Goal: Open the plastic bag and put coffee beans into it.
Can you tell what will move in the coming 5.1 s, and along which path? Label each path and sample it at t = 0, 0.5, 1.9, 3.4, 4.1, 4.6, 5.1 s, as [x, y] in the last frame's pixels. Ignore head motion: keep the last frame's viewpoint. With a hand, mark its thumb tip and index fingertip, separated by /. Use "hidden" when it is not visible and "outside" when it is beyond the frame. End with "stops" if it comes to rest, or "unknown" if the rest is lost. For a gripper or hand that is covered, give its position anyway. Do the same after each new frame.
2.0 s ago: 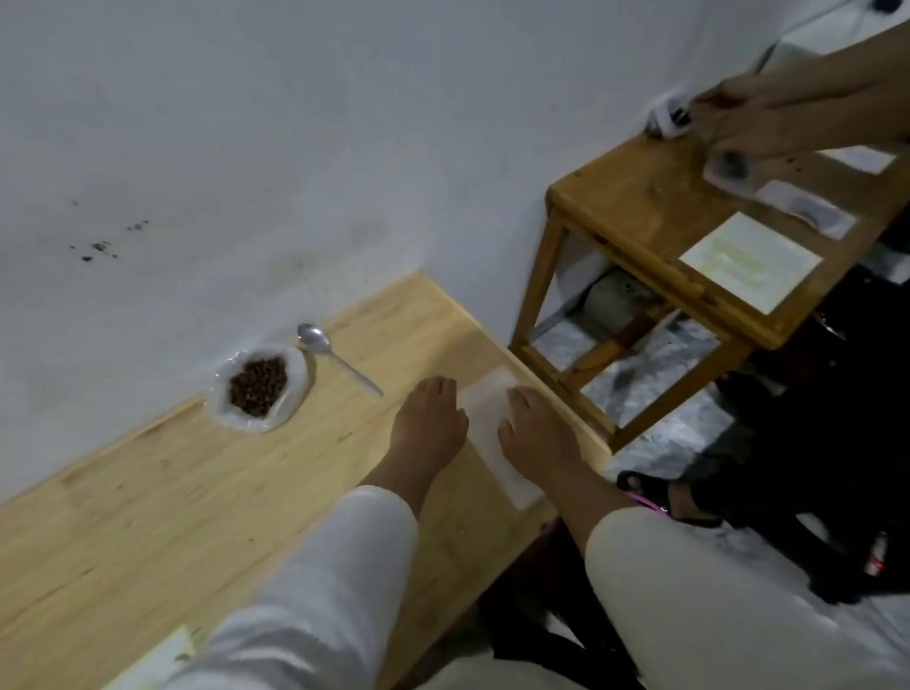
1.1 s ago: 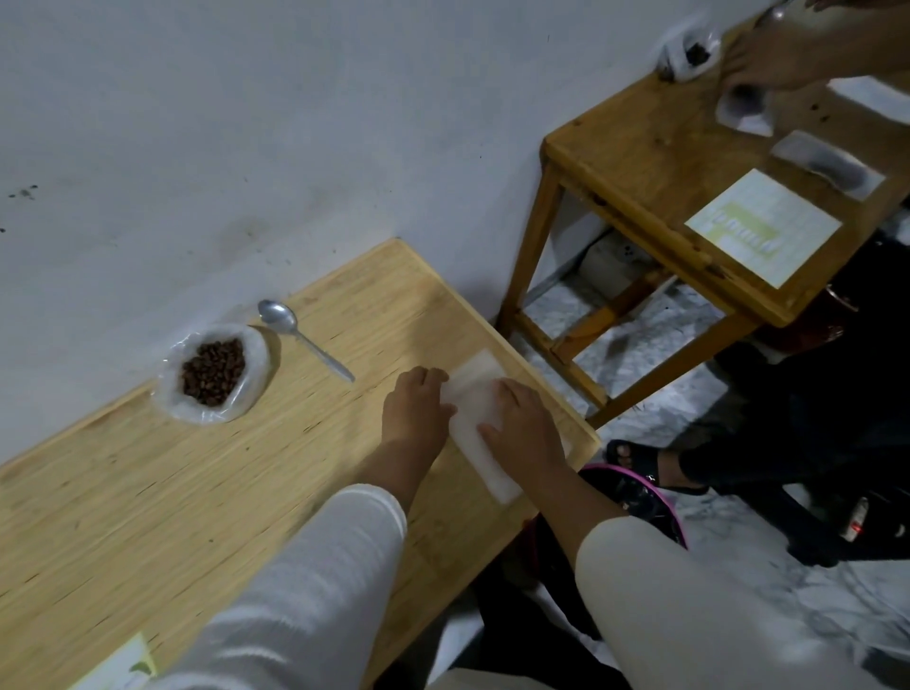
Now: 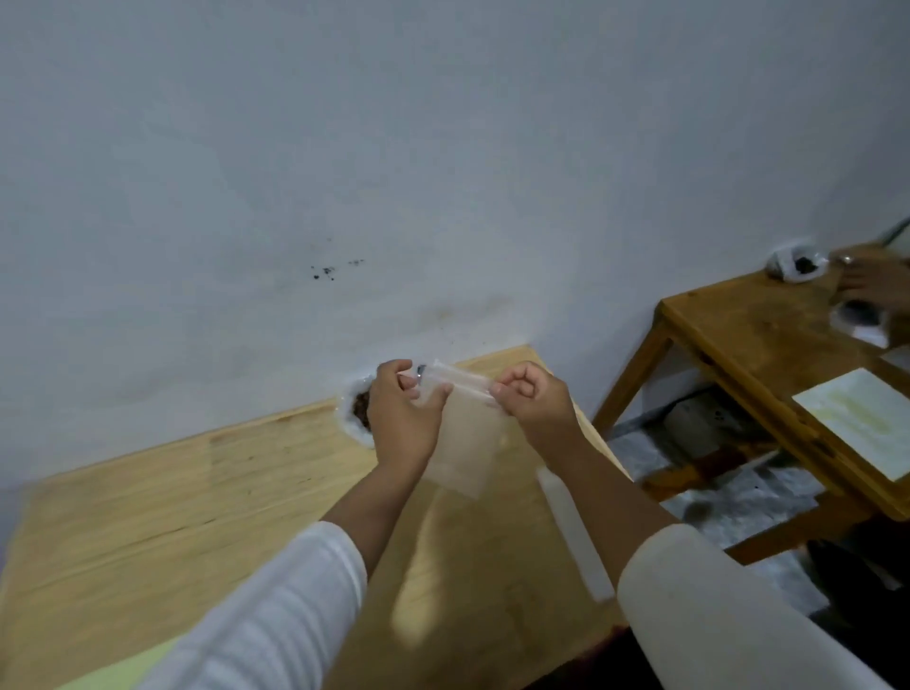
translucent zip plastic bag: [461, 430] [290, 426] [323, 387] [306, 433] [318, 447] [328, 442] [331, 441]
metal spoon: [427, 394] [427, 394] [427, 394] [425, 390] [403, 379] [402, 403] [394, 397]
left hand: [448, 383]/[413, 362] [299, 399]/[293, 390] [279, 395]/[285, 382] [343, 445]/[264, 407] [352, 459]/[276, 418] [363, 452]/[288, 415] [364, 447]/[290, 413]
right hand: [492, 391]/[501, 389] [299, 428]/[296, 399] [341, 390]/[321, 384] [442, 419]/[436, 416] [391, 398]/[395, 385] [420, 399]/[405, 396] [423, 381]/[404, 387]

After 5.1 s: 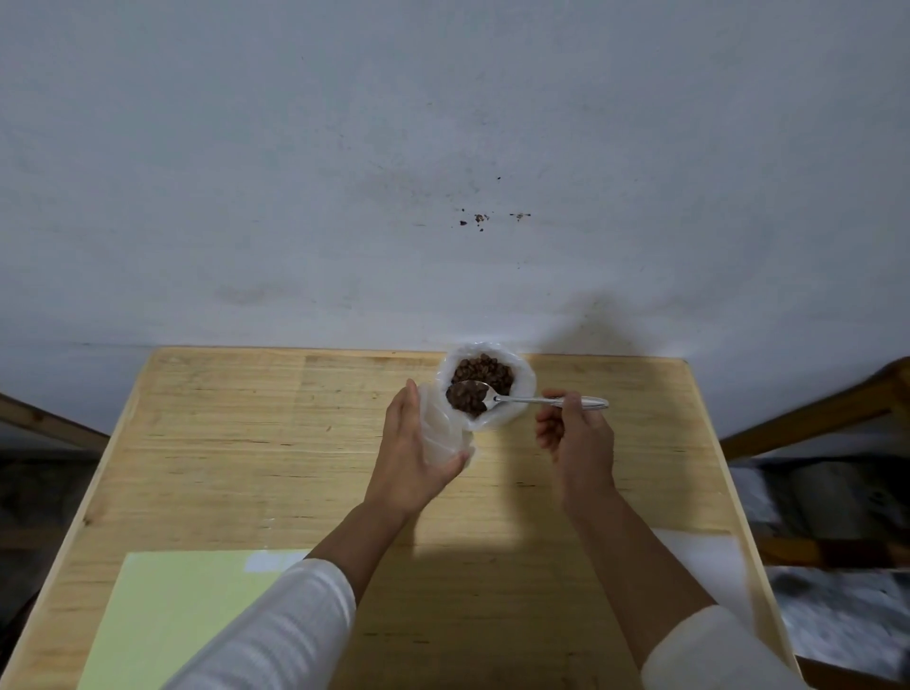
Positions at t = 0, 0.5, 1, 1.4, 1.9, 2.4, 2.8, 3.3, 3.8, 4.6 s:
translucent zip plastic bag: [442, 430] [443, 428] [440, 427] [444, 427] [445, 426] [442, 433] [430, 426] [443, 435] [450, 435] [420, 442]
metal spoon: [525, 400] [544, 396] [529, 393] [515, 381] [514, 399] [504, 394] [491, 419] [583, 412] [576, 405] hidden
left hand: [475, 445]/[408, 374] [475, 448]/[407, 373] [473, 447]/[405, 373] [479, 448]/[409, 372] [478, 449]/[410, 374] [475, 447]/[407, 372] [466, 445]/[396, 367] [475, 455]/[408, 378] [483, 461]/[412, 379] [381, 386]/[365, 347]
right hand: [567, 394]/[543, 396] [583, 389]/[558, 391] [569, 394]/[549, 390] [560, 374]/[535, 377] [543, 400]/[524, 397] [547, 380]/[524, 385] [524, 430]/[517, 420] [596, 438]/[597, 434] [580, 421]/[581, 420] [462, 376]/[453, 359]

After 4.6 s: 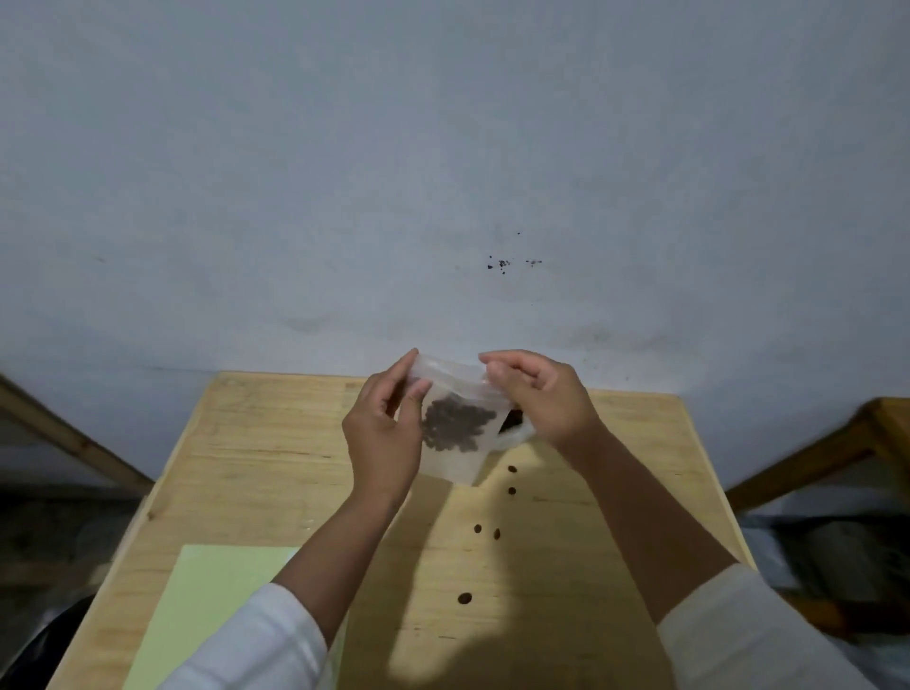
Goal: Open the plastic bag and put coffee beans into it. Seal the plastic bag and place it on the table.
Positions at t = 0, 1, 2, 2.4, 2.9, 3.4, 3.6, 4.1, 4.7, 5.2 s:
translucent zip plastic bag: [456, 420] [460, 424] [416, 479] [403, 523] [405, 597] [403, 610] [414, 609] stops
translucent zip plastic bag: [709, 603] [709, 603] [709, 603] [709, 603] [709, 603] [709, 603] [709, 603] [709, 603] [709, 603] [691, 624]
left hand: [424, 379]/[415, 347] [429, 354]/[437, 350] [410, 415]/[403, 388] [377, 470]/[383, 448] [389, 582]/[390, 533] [384, 604]/[389, 597] [417, 563]/[424, 549] [631, 567]/[629, 527] [672, 559]/[681, 553] [662, 546]/[664, 523]
right hand: [490, 370]/[481, 360] [487, 360]/[494, 355] [436, 424]/[438, 409] [431, 470]/[426, 458] [430, 569]/[440, 541] [408, 604]/[415, 592] [452, 579]/[462, 558] [697, 604]/[713, 574] [713, 604]/[721, 584] [708, 601]/[729, 570]

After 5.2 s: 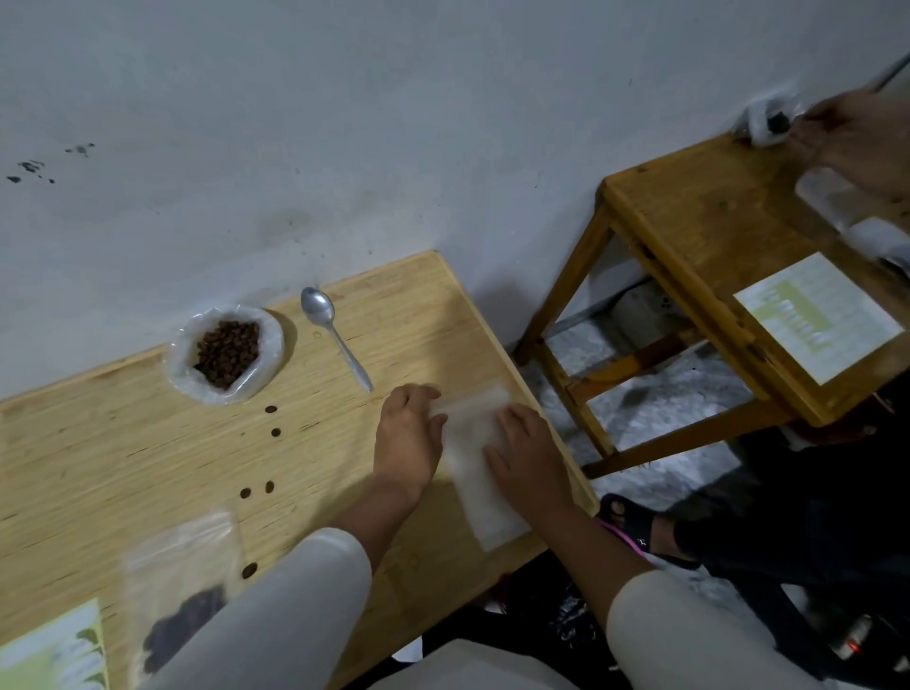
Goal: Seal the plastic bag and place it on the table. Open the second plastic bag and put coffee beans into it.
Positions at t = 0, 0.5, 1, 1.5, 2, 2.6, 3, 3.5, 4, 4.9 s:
translucent zip plastic bag: [485, 464] [458, 439] [118, 412] outside outside [76, 391] [32, 441] [43, 461] [90, 439] [121, 439]
metal spoon: [336, 336] [336, 336] [336, 336] [336, 336] [336, 336] [336, 336] [336, 336] [336, 336] [332, 332] [272, 352]
left hand: [438, 414]/[437, 390] [408, 380]/[414, 380] [144, 375]/[131, 367] outside [36, 406]/[35, 377] [45, 395]/[54, 370] [170, 467]/[32, 343] [147, 463]/[23, 388] [174, 442]/[52, 384] [201, 440]/[84, 394]
right hand: [489, 440]/[504, 402] [462, 380]/[473, 350] [171, 419]/[169, 396] [14, 485]/[4, 459] [81, 411]/[52, 401] [166, 371]/[137, 371] [112, 398]/[59, 391] [210, 370]/[192, 360] [347, 366]/[340, 358] [275, 335]/[259, 352]

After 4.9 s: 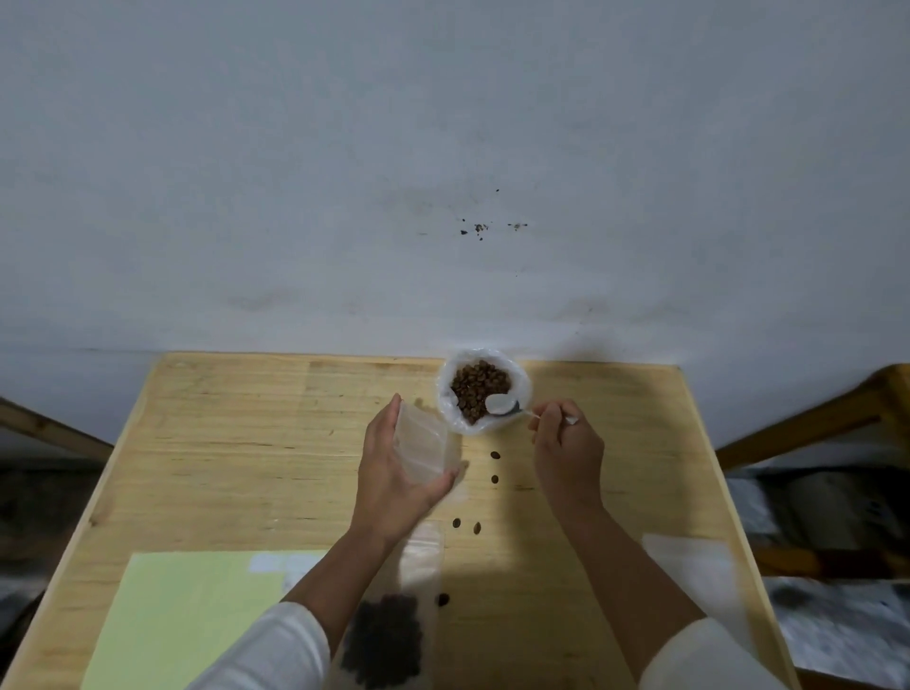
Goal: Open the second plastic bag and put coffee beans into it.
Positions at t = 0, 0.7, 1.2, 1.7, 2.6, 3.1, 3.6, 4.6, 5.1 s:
translucent zip plastic bag: [425, 444] [437, 434] [438, 432] [439, 430] [443, 430] [440, 429] [443, 435] [438, 441] [457, 428]
metal spoon: [530, 413] [528, 394] [534, 394] [514, 398] [522, 394] [530, 394] [495, 413] [572, 409] [568, 422]
left hand: [465, 468]/[398, 390] [473, 455]/[412, 381] [474, 452]/[411, 380] [476, 451]/[414, 376] [482, 449]/[420, 375] [476, 447]/[416, 376] [476, 448]/[414, 375] [476, 462]/[411, 384] [508, 460]/[427, 365]
right hand: [553, 405]/[531, 412] [567, 393]/[548, 395] [574, 383]/[553, 388] [548, 399]/[528, 402] [561, 385]/[544, 395] [570, 395]/[550, 393] [525, 407]/[515, 404] [585, 439]/[587, 443] [481, 418]/[474, 401]

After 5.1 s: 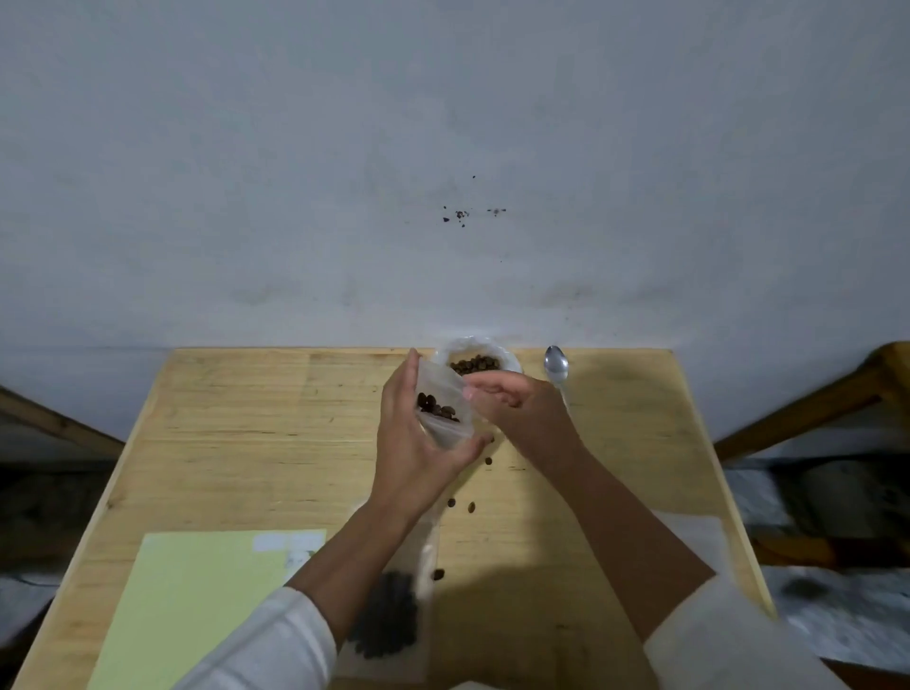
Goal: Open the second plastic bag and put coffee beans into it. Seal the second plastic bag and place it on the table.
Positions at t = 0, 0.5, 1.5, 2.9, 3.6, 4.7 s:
translucent zip plastic bag: [444, 405] [428, 412] [392, 427] [380, 580] [371, 586] [383, 564]
left hand: [494, 435]/[414, 346] [391, 365]/[383, 336] [353, 344]/[351, 342] [365, 547]/[365, 509] [350, 586]/[361, 577] [634, 534]/[636, 489]
right hand: [467, 395]/[460, 380] [448, 341]/[441, 344] [435, 342]/[419, 337] [402, 525]/[406, 515] [374, 582]/[393, 562] [662, 594]/[687, 551]

